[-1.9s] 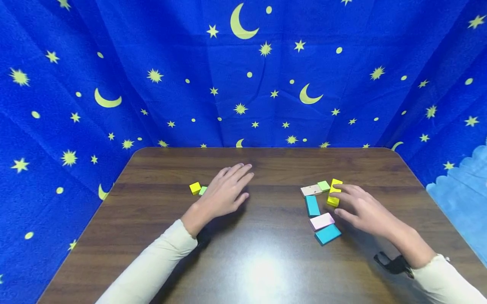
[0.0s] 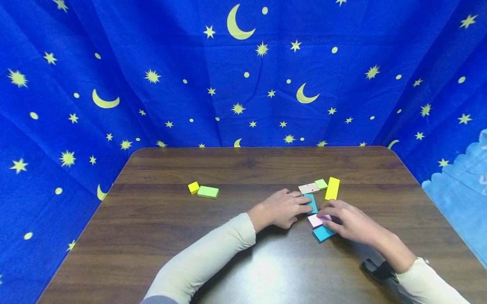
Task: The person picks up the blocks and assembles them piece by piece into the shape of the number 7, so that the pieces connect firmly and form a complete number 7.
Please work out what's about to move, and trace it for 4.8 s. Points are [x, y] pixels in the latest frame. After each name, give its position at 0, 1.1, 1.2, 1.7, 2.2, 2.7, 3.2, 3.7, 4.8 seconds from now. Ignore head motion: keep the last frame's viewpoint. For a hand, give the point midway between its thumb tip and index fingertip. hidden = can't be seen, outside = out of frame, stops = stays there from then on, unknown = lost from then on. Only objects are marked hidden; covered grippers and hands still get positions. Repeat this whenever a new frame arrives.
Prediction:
teal rectangular block: [310, 203] [299, 213] [298, 213] [298, 216] [296, 215] [291, 211] [275, 210] [253, 213] [250, 223]
left hand: [304, 216] [301, 215] [298, 217] [297, 217] [297, 216] [294, 212] [278, 211] [255, 213] [251, 224]

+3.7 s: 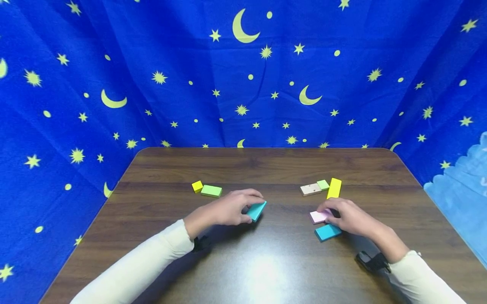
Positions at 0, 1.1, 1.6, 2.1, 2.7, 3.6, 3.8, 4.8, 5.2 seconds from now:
teal rectangular block: [256, 211] [252, 222] stops
pink rectangular block: [320, 216] [320, 217] [320, 216] [320, 216] [320, 215] [316, 201] [306, 196] [278, 196] [269, 201]
left hand: [258, 212] [254, 223] [249, 224] [249, 224] [248, 225] [249, 224] [249, 224] [251, 225] [253, 226]
right hand: [320, 216] [320, 216] [320, 216] [318, 215] [317, 215] [313, 202] [304, 197] [274, 194] [266, 200]

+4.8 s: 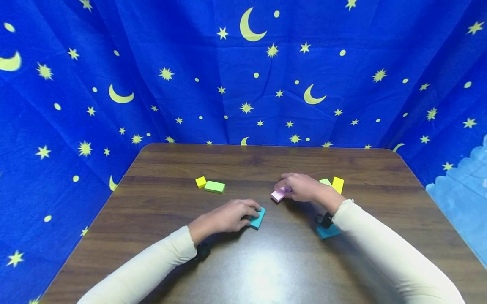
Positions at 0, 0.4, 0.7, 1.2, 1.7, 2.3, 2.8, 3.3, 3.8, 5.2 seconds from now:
pink rectangular block: [281, 193] [272, 198] [266, 201] stops
left hand: [254, 221] [255, 222] [255, 222] [256, 223] [260, 214] [264, 215] stops
right hand: [277, 192] [269, 197] [264, 201] [264, 201] [268, 197] [269, 201] [267, 203] [267, 204] [267, 204] [331, 229]

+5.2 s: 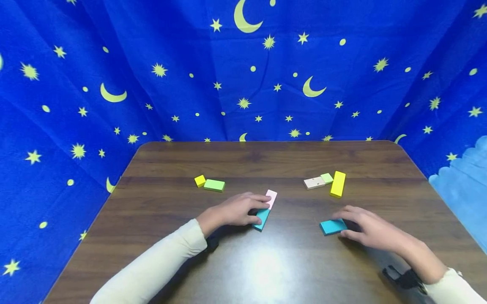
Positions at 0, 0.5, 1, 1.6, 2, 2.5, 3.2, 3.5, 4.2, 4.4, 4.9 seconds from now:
teal rectangular block: [333, 226] [333, 226] [334, 227] [332, 226] [336, 214] [332, 192] [310, 174] [298, 175] [281, 186] stops
right hand: [333, 226] [330, 228] [330, 228] [326, 227] [331, 215] [329, 193] [308, 175] [296, 174] [277, 187] stops

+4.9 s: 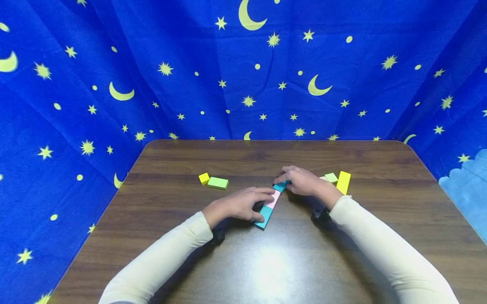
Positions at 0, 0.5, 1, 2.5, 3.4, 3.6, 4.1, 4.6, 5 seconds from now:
right hand: [279, 185] [278, 184] [277, 186] [312, 181] [339, 185] [339, 186] [341, 190] stops

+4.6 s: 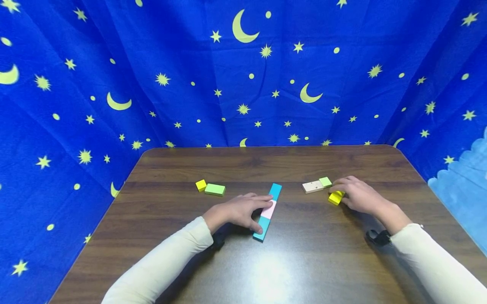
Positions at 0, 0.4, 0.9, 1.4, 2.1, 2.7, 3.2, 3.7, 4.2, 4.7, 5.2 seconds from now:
long yellow block: [339, 195] [339, 193] [345, 186] [339, 174] [309, 168] [284, 173] [284, 174] [279, 178] stops
right hand: [335, 195] [335, 195] [341, 187] [335, 175] [305, 169] [282, 173] [283, 173] [277, 178] [277, 179] [278, 179] [306, 166]

